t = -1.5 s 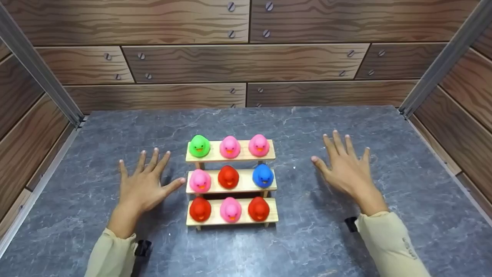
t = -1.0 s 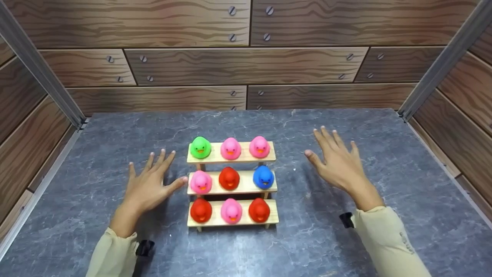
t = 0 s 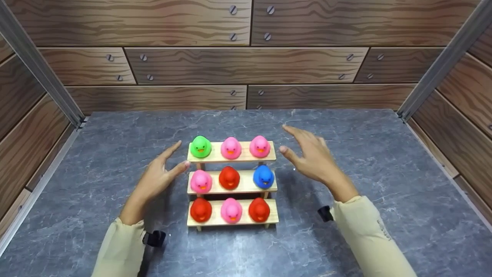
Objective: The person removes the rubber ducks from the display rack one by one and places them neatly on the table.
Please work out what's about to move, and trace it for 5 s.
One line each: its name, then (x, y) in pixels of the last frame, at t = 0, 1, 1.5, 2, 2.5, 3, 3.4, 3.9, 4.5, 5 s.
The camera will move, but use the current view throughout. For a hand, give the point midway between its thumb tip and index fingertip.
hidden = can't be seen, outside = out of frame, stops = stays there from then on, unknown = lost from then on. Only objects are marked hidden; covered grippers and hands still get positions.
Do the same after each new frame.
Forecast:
pink rubber duck: (260, 146) (260, 146) (260, 146) (260, 146) (259, 147) (259, 146) (267, 144) (288, 143) (298, 150) (294, 158)
left hand: (194, 155) (202, 152) stops
right hand: (287, 141) (271, 150) (270, 150) (269, 152) (267, 151) (268, 151) (278, 149) (297, 149) (306, 157) (302, 163)

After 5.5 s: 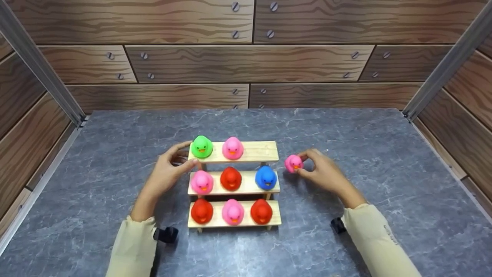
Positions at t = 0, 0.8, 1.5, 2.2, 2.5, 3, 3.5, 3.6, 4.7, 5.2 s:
right hand: (302, 167) (299, 171) (301, 172) (304, 172) (303, 167) (297, 161) (284, 147) (282, 147) (244, 149) (240, 151)

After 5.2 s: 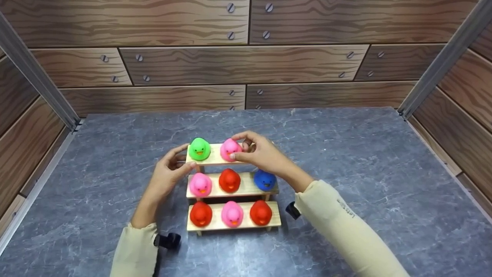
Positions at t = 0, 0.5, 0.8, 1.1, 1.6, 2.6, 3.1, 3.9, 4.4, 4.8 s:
pink rubber duck: (231, 150) (230, 150) (230, 150) (232, 150) (240, 148) (283, 137) (296, 139) (308, 150) (308, 158) (307, 163)
right hand: (238, 152) (237, 154) (238, 154) (240, 155) (248, 153) (292, 144) (304, 144) (315, 155) (316, 163) (315, 168)

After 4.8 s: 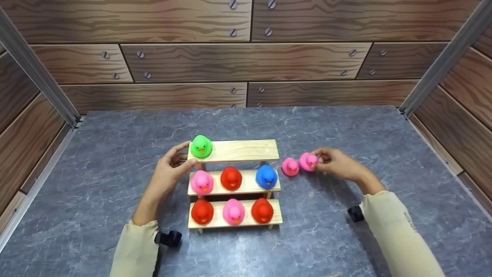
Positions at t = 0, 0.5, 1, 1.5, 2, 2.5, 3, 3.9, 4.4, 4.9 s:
right hand: (317, 166) (318, 170) (317, 171) (316, 172) (316, 170) (320, 166) (314, 158) (278, 144) (254, 147) (241, 144)

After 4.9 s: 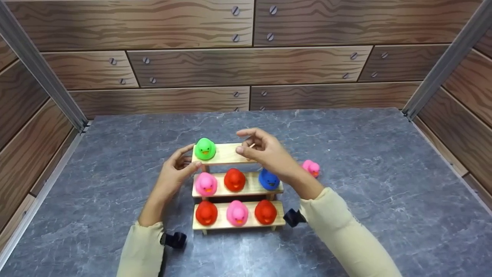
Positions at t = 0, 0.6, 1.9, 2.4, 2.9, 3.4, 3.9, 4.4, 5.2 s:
green rubber duck: (204, 149) (204, 149) (204, 149) (205, 149) (206, 150) (218, 149) (228, 148) (249, 146) (297, 139)
right hand: (244, 146) (228, 149) (215, 153) (212, 152) (213, 154) (225, 150) (234, 150) (257, 149) (304, 143)

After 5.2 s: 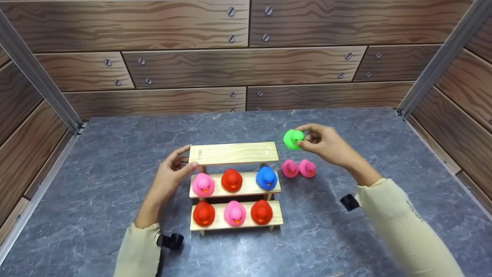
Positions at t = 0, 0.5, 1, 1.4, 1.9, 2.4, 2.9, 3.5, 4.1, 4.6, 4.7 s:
green rubber duck: (294, 139) (315, 140) (327, 149) (329, 155) (329, 161) (326, 167) stops
right hand: (301, 142) (322, 143) (334, 151) (336, 157) (336, 163) (333, 168) (334, 172) (332, 172) (336, 164) (327, 166) (324, 166)

